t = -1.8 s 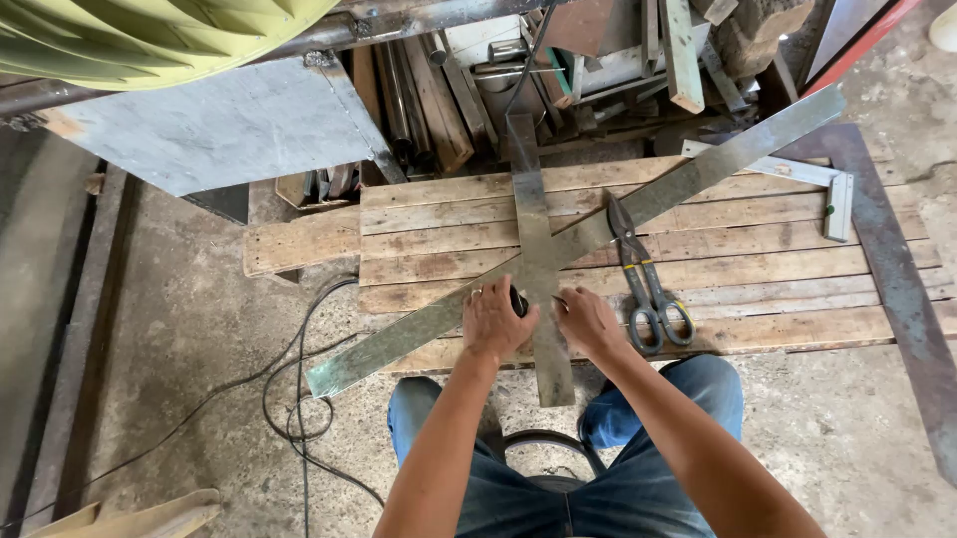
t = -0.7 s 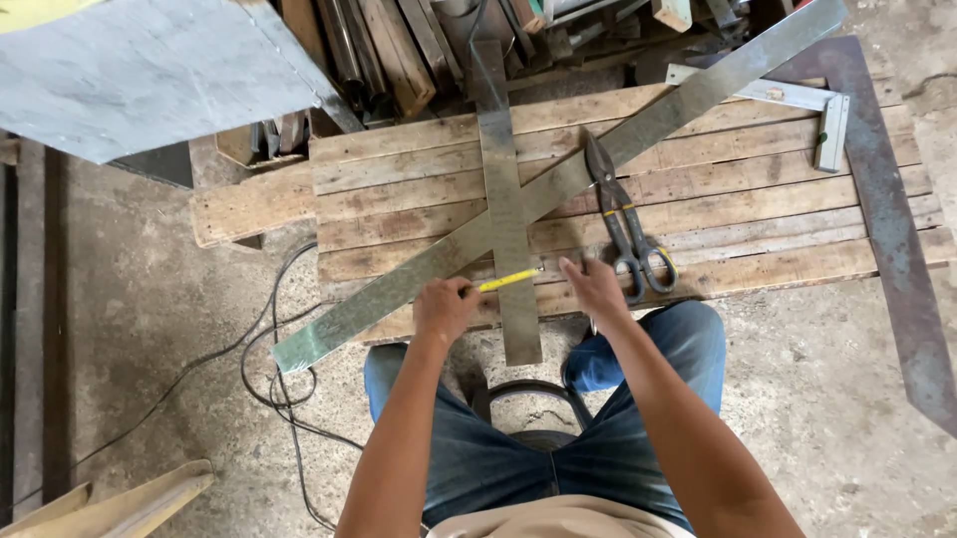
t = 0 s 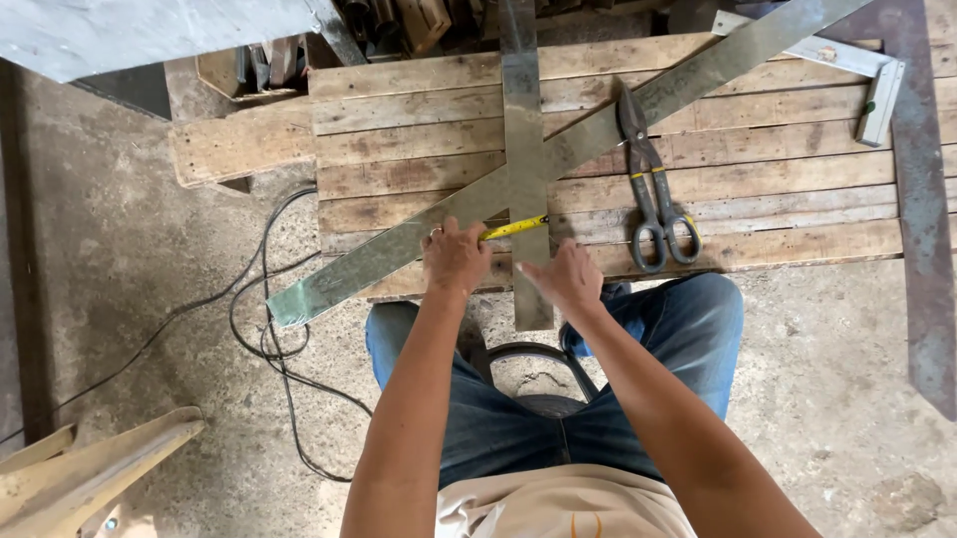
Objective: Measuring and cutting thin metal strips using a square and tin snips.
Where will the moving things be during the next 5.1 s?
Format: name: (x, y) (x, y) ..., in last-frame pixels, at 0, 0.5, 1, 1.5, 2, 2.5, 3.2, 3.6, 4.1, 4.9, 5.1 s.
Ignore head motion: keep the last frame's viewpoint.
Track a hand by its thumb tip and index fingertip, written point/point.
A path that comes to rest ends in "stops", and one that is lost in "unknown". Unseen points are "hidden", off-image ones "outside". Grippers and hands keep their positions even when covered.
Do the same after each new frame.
short metal strip: (525, 152) (523, 147) (526, 159) (536, 164) stops
black tape measure with yellow blade: (464, 251) (480, 253) (499, 282) (496, 288) (500, 284) (504, 285) (505, 289) stops
small metal scriber: hidden hidden hidden (588, 290) (566, 274) (544, 258) (545, 259) (544, 259) (547, 270) (547, 259) (545, 257)
left hand: (484, 245)/(480, 232) (499, 249)/(490, 233) (512, 246)/(503, 249) (523, 250)/(513, 251) (527, 255)/(510, 251) stops
right hand: (519, 266)/(562, 259) (512, 274)/(558, 256) (526, 297)/(574, 281) (562, 296)/(585, 308) (583, 271)/(599, 273) (554, 260)/(548, 266) (553, 260)/(546, 260) (551, 257)/(547, 262) (553, 272)/(540, 265) (555, 262)/(549, 261) (552, 259)/(551, 264)

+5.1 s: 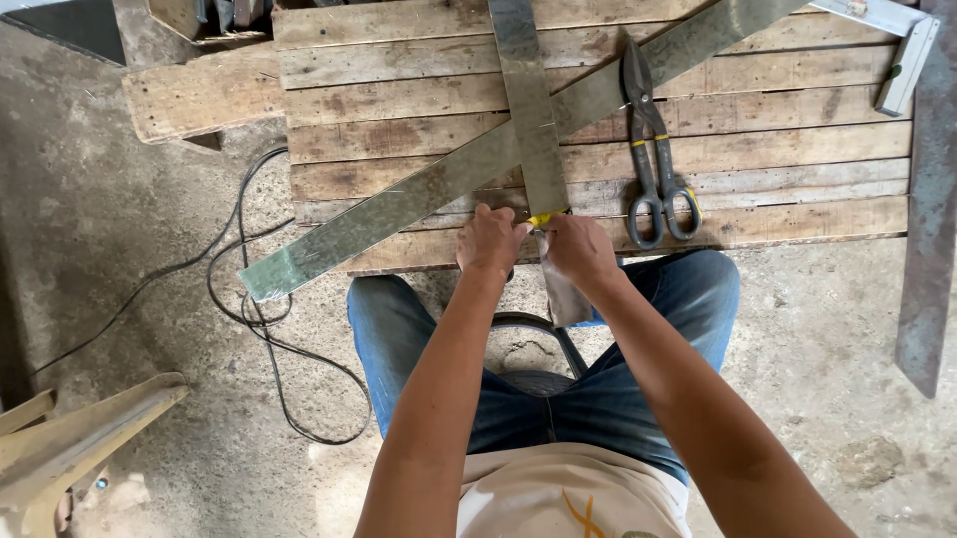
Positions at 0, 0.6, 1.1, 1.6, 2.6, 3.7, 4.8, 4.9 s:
short metal strip: (535, 138) (535, 137) (513, 168) (473, 204) (449, 242) (443, 215) (411, 241) (406, 240)
black tape measure with yellow blade: (505, 269) (494, 283) (416, 307) (381, 352) (383, 301) (389, 255) (309, 274) (311, 272)
tin snips: (650, 145) (650, 145) (650, 145) (689, 144) (713, 132) stops
small metal scriber: (544, 229) (611, 203) hidden hidden (534, 259) (484, 198) (406, 211) (402, 210)
left hand: (529, 228)/(510, 226) (515, 224)/(490, 240) (413, 244)/(399, 264) (371, 286)/(361, 313) (382, 238)/(368, 265) (386, 199)/(370, 213) (292, 220)/(284, 241) (292, 222)/(285, 237)
right hand: (552, 231)/(551, 236) (537, 223)/(587, 212) (524, 244)/(554, 201) (676, 168)/(724, 153) (516, 279)/(526, 275) (476, 206)/(483, 205) (400, 249)/(412, 207) (398, 248)/(410, 205)

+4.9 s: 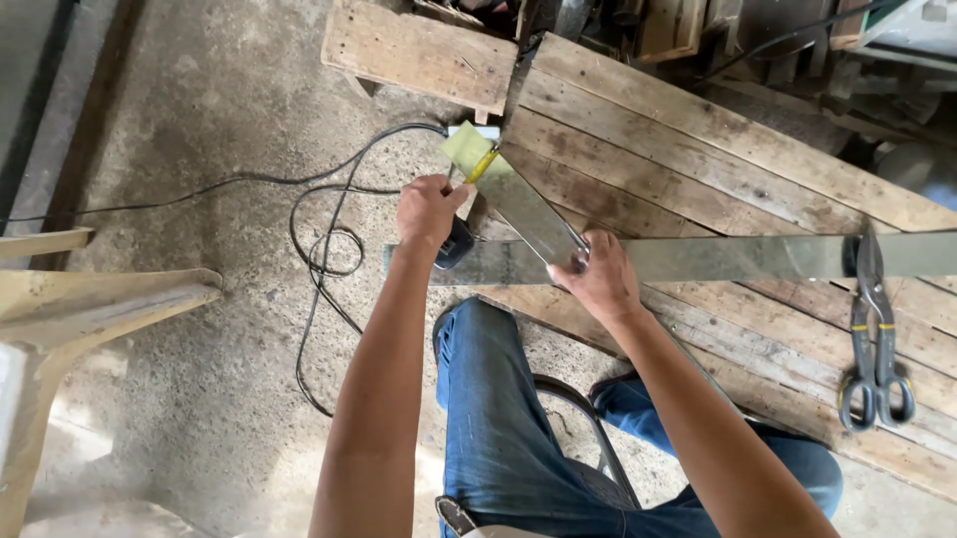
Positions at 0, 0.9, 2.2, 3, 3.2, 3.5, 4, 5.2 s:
short metal strip: (589, 276) (586, 267) (598, 272) (602, 272) (604, 272) (602, 272) (652, 281) (645, 268)
black tape measure with yellow blade: (453, 244) (451, 252) (447, 258) (450, 259) (451, 261) (449, 259) (503, 261) (518, 279)
small metal scriber: (577, 239) (490, 198) (479, 191) (480, 195) (483, 198) (521, 193) (594, 216) (642, 131)
left hand: (468, 190)/(448, 197) (466, 198)/(445, 210) (464, 203)/(455, 194) (465, 205)/(457, 195) (464, 204)/(459, 196) (465, 202)/(460, 195) (530, 204)/(515, 200) (538, 214)/(509, 231)
right hand: (552, 270)/(586, 238) (490, 208)/(483, 188) (489, 200)/(479, 193) (496, 213)/(480, 197) (501, 218)/(490, 205) (493, 220)/(525, 187) (554, 226)/(586, 222) (604, 148)/(631, 144)

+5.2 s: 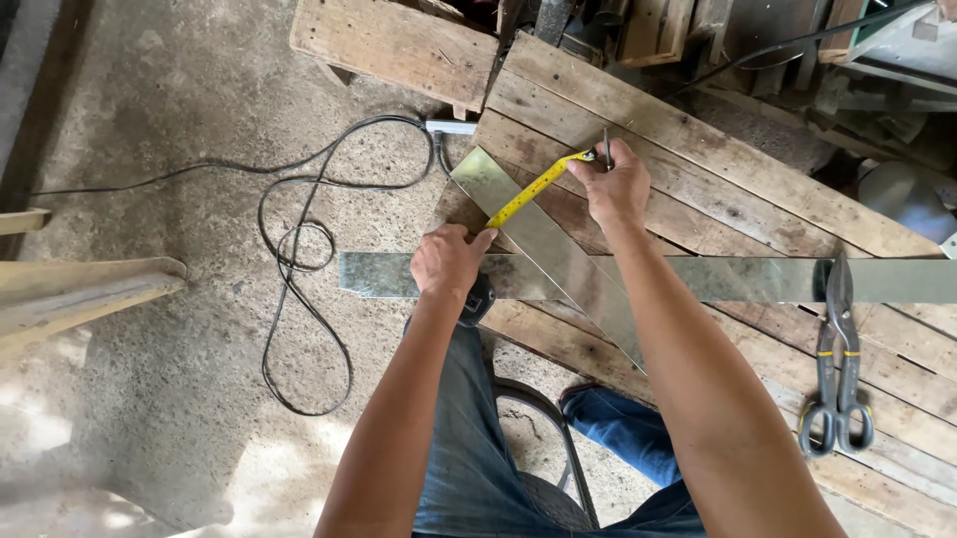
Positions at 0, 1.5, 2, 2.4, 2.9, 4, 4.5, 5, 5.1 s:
black tape measure with yellow blade: (474, 299) (480, 298) (481, 300) (486, 298) (489, 295) (486, 298) (512, 319) (661, 270) (698, 260)
small metal scriber: (607, 149) (516, 238) (511, 239) (510, 241) (520, 252) (544, 263) (782, 492) (884, 505) (848, 429)
left hand: (496, 233)/(467, 248) (498, 230)/(457, 244) (497, 230)/(454, 241) (499, 224)/(460, 247) (496, 223)/(459, 237) (497, 230)/(464, 247) (545, 253)/(516, 232) (686, 199)/(638, 228) (703, 192)/(673, 223)
right hand: (568, 165)/(596, 161) (522, 243)/(510, 230) (522, 242)/(510, 231) (517, 260)/(515, 234) (526, 261)/(526, 261) (549, 275)/(539, 259) (769, 482)/(777, 473) (842, 487)/(876, 494) (793, 432)/(845, 424)

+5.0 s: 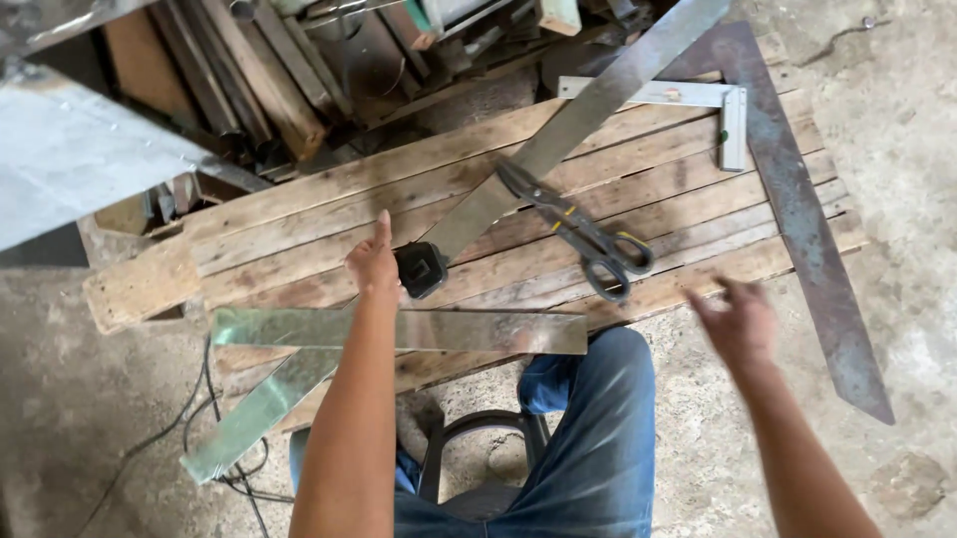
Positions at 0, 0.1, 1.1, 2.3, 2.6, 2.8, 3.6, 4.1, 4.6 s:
short metal strip: (404, 330) (404, 330) (401, 326) (455, 220) (149, 372) (342, 333) (419, 299) stops
black tape measure with yellow blade: (420, 267) (434, 241) (413, 167) stops
tin snips: (570, 224) (572, 226) (583, 197) stops
large rusty steel square: (790, 194) (790, 194) (781, 187) (923, 439) (898, 393) (862, 338) (352, 353) (367, 344) (363, 327)
small metal scriber: (724, 284) (641, 257) (833, 309) (918, 494) (890, 466) (873, 462) (536, 352) (521, 320) (551, 302)
left hand: (385, 214)/(384, 254) (386, 202)/(399, 233) (471, 340)/(441, 296) (427, 289)/(427, 281) (93, 382)/(106, 385) (273, 355)/(283, 355) (341, 366)/(350, 363) (333, 355)/(345, 369) (335, 344)/(329, 361)
right hand: (686, 298)/(718, 280) (607, 293)/(642, 254) (779, 327)/(839, 336) (845, 459)/(877, 485) (813, 448)/(844, 459) (791, 449)/(824, 458) (530, 387)/(524, 328) (523, 372)/(519, 307) (535, 357)/(546, 296)

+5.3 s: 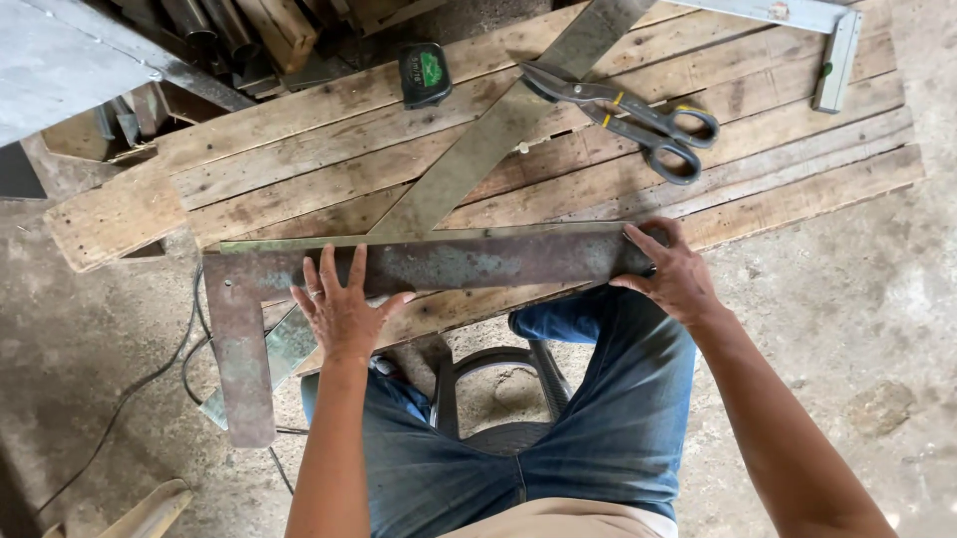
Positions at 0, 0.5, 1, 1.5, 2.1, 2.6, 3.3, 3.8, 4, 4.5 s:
large rusty steel square: (411, 266) (403, 267) (422, 266) (433, 265) (412, 267) (393, 264) (396, 264) (399, 264) (417, 261) (433, 264)
left hand: (413, 300)/(362, 246) (416, 296)/(364, 244) (436, 290)/(402, 246) (436, 289)/(405, 244) (427, 290)/(397, 245) (421, 291)/(390, 246) (424, 291)/(393, 245) (424, 288)/(393, 245) (428, 285)/(398, 242) (436, 287)/(407, 243)
right hand: (612, 285)/(626, 226) (612, 283)/(623, 227) (631, 285)/(637, 230) (634, 291)/(646, 235) (620, 287)/(631, 232) (612, 284)/(623, 226) (614, 288)/(627, 229) (615, 284)/(626, 231) (620, 282)/(630, 225) (634, 291)/(644, 237)

